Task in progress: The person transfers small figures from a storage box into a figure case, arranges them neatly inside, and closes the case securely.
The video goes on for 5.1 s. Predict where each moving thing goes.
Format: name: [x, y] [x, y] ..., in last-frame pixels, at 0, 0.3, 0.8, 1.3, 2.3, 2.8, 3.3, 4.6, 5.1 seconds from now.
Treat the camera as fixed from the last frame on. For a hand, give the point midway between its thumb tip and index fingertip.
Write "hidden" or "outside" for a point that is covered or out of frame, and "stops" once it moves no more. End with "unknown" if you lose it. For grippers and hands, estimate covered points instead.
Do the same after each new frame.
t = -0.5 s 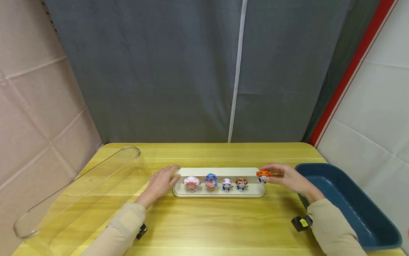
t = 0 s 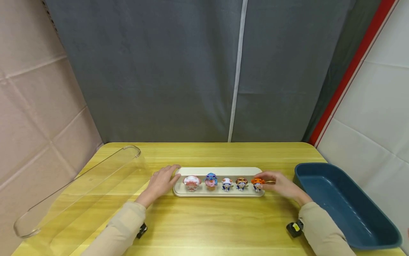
left hand: [180, 172] [180, 172] [180, 172] [180, 172] [180, 172] [179, 172] [172, 169] [107, 173] [104, 175]
right hand: [257, 183] [256, 185] [257, 184] [256, 183] [261, 182] [263, 183] [265, 189] [264, 192] [263, 192]

